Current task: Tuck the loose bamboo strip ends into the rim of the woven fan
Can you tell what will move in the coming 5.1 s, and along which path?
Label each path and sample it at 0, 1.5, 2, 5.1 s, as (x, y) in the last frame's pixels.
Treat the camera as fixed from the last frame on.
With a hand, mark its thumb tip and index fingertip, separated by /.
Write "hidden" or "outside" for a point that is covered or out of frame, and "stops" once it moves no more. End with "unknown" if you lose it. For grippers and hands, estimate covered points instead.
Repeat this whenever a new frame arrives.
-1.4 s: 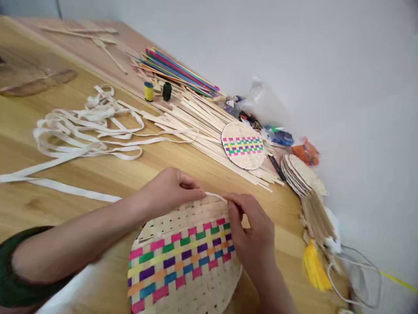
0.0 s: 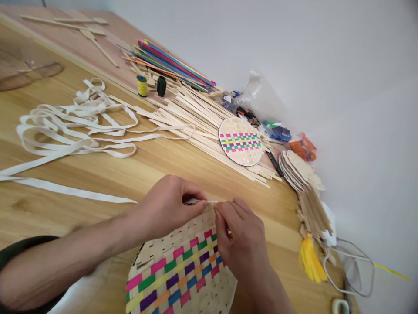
round woven bamboo fan with colored stripes: (182, 269) (187, 275) (179, 296) (203, 270)
left hand: (206, 204)/(206, 214) (216, 213)/(213, 218) (217, 231)/(217, 241) (214, 201)/(212, 203)
right hand: (221, 212)/(216, 228) (226, 206)/(227, 224) (225, 193)/(227, 204) unknown

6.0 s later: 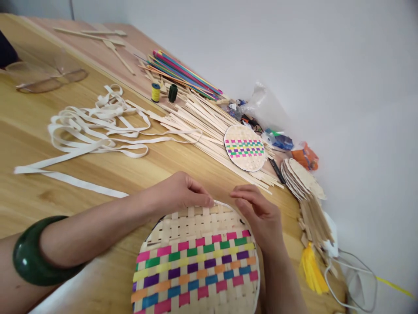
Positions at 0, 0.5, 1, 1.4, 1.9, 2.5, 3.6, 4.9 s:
round woven bamboo fan with colored stripes: (197, 265) (191, 259) (189, 249) (191, 253) (189, 254) (188, 268) (202, 269) (200, 270)
left hand: (217, 204)/(212, 208) (212, 202)/(207, 207) (206, 192)/(203, 199) (211, 194)/(207, 200) (211, 194)/(206, 201) (211, 205)/(208, 215) (223, 213)/(218, 215) (223, 215)/(215, 218)
right hand: (235, 199)/(228, 196) (243, 212)/(239, 211) unknown

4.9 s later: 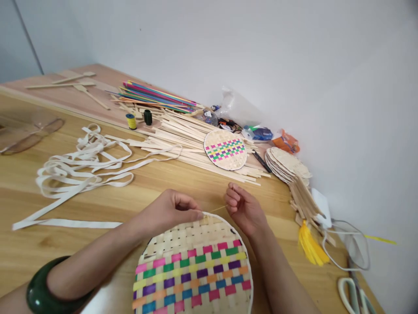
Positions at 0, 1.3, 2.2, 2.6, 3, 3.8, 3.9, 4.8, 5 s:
round woven bamboo fan with colored stripes: (193, 272) (194, 263) (192, 265) (187, 267) (187, 265) (188, 263) (189, 262) (193, 263) (193, 264)
left hand: (207, 218)/(202, 222) (204, 206)/(206, 206) (202, 202)/(197, 209) (200, 209)/(195, 211) (201, 197)/(201, 202) (200, 209)/(196, 212) stops
right hand: (231, 185)/(232, 190) (209, 206)/(213, 209) (206, 210)/(213, 215) (202, 212)/(210, 217) (204, 211)/(212, 217) (203, 210)/(211, 216) (207, 204)/(211, 211) (206, 213)/(204, 215) (206, 210)/(205, 215)

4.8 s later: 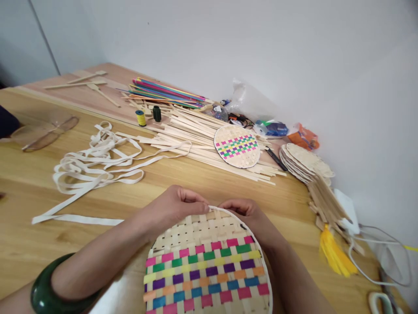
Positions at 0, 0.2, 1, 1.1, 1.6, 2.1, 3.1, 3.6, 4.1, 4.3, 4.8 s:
round woven bamboo fan with colored stripes: (206, 268) (206, 268) (206, 277) (207, 278) (209, 276) (204, 280) (201, 277) (197, 265) (198, 241) (200, 250) (201, 262)
left hand: (214, 208)/(211, 212) (214, 208)/(211, 213) (219, 215)/(214, 220) (218, 216)/(214, 220) (218, 214)/(215, 216) (218, 218)/(215, 222) (213, 216)/(212, 217) (210, 205)/(206, 212) (199, 188)/(197, 195) (204, 193)/(203, 199) (209, 202)/(209, 208)
right hand: (219, 214)/(216, 215) (219, 211)/(217, 216) (217, 213)/(215, 221) (217, 213)/(215, 219) (221, 212)/(217, 217) (220, 212)/(216, 218) (219, 215)/(214, 210) (217, 232)/(209, 238) unknown

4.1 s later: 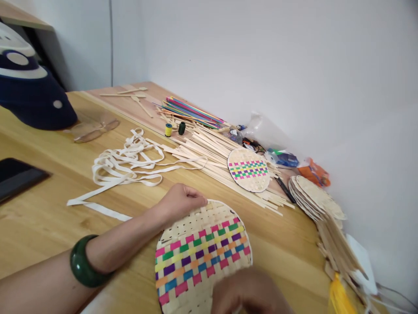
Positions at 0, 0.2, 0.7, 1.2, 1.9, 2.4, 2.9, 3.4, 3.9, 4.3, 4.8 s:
round woven bamboo fan with colored stripes: (203, 256) (205, 266) (205, 279) (201, 282) (202, 281) (211, 289) (196, 310) (207, 302) (207, 297) (201, 290) (201, 294)
needle with yellow thread: hidden hidden hidden hidden hidden hidden (228, 240) (244, 233) hidden hidden hidden
left hand: (211, 202)/(207, 209) (215, 208)/(212, 214) (219, 219)/(217, 225) (219, 219)/(218, 227) (221, 220)/(221, 230) (228, 232)/(226, 238) (229, 253)/(223, 262) (231, 240)/(225, 245) (228, 232)/(224, 237) (226, 228)/(221, 232) (223, 227)/(216, 231)

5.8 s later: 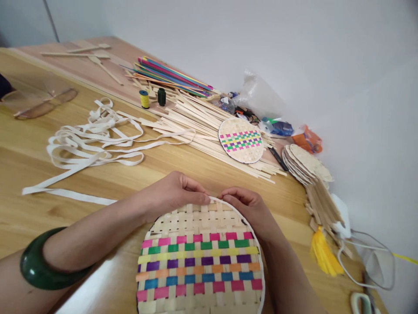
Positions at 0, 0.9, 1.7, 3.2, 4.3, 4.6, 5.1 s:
round woven bamboo fan with colored stripes: (200, 260) (207, 268) (210, 267) (198, 267) (193, 247) (194, 252) (194, 254)
left hand: (214, 201)/(211, 205) (218, 207)/(217, 211) (217, 204)/(214, 207) (214, 209)/(210, 212) (204, 191)/(202, 198) (208, 192)/(205, 201) (207, 193)/(206, 201)
right hand: (223, 196)/(220, 200) (220, 203)/(218, 214) (217, 209)/(217, 206) (224, 197)/(219, 195) (327, 248)/(322, 256) (225, 201)/(215, 196) (223, 201)/(215, 199)

